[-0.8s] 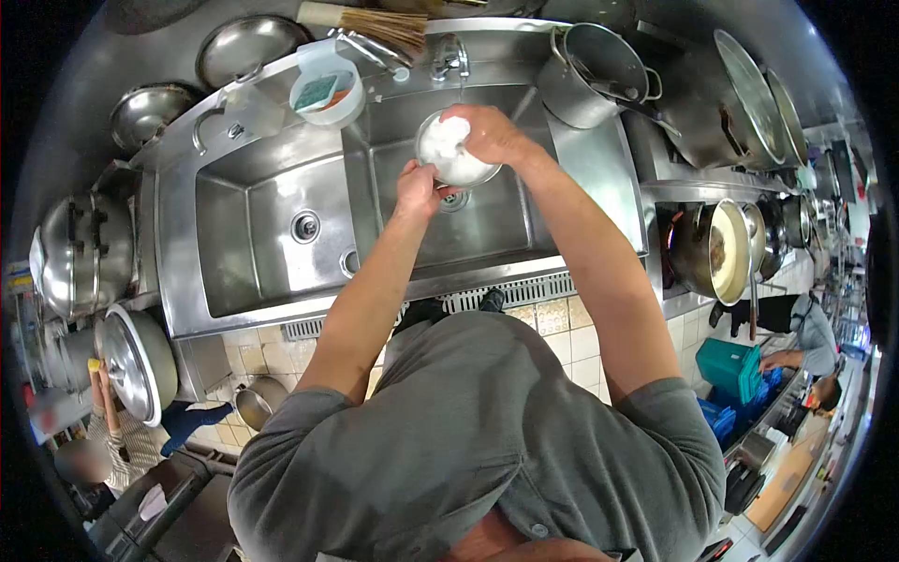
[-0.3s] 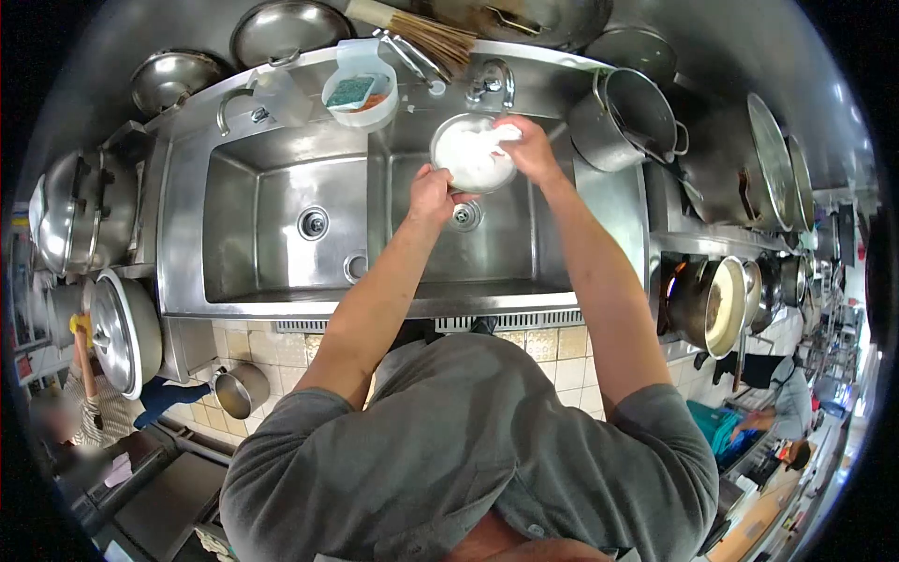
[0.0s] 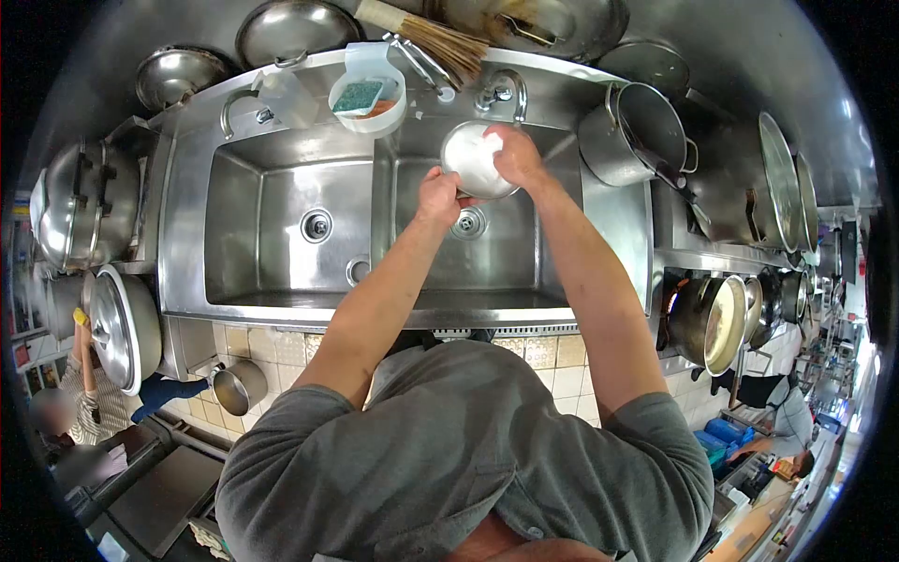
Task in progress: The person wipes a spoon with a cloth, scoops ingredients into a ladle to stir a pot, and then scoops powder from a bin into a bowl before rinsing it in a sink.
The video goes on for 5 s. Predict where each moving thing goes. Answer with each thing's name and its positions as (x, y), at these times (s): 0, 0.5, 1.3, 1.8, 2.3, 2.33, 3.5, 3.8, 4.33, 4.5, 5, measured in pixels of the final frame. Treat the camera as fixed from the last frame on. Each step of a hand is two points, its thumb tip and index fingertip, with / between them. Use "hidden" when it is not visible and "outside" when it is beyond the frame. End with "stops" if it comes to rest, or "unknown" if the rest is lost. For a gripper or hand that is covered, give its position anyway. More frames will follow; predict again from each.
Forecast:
small stainless steel bowl: (482, 160) (496, 158) (507, 187) (538, 224) (560, 239) (561, 238) (551, 256) (548, 256) (548, 247) stops
left hand: (461, 174)/(458, 164) (473, 170)/(471, 160) (483, 201)/(481, 189) (513, 235)/(510, 221) (535, 252)/(534, 233) (535, 252)/(534, 233) (524, 263)/(521, 246) (520, 264)/(519, 250) (521, 257)/(519, 241) stops
right hand: (501, 146)/(491, 128) (501, 138)/(487, 124) (519, 179)/(504, 161) (549, 212)/(545, 188) (562, 262)/(554, 232) (562, 267)/(553, 231) (558, 253)/(552, 228) (571, 237)/(563, 221) (560, 234)/(553, 216) (562, 237)/(551, 219) (540, 269)/(542, 223)

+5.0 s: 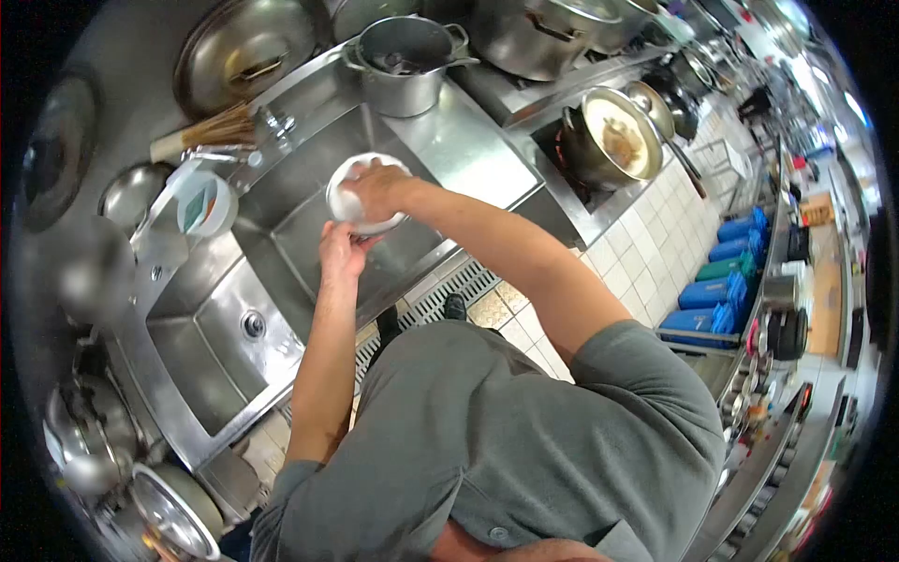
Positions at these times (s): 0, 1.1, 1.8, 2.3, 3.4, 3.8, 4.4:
small stainless steel bowl: (369, 194) (370, 202) (364, 195) (364, 189) (362, 192) (370, 186) (410, 171)
left hand: (353, 221)/(346, 210) (353, 226)/(346, 217) (348, 220)/(342, 209) (349, 216)/(341, 208) (345, 221)/(334, 211) (352, 212)/(344, 206) (389, 190)/(383, 184)
right hand: (367, 217)/(345, 185) (367, 200)/(358, 198) (364, 184)/(359, 180) (382, 187)/(374, 170) (362, 235)/(363, 220) (375, 212)/(373, 209) (404, 187)/(398, 167)

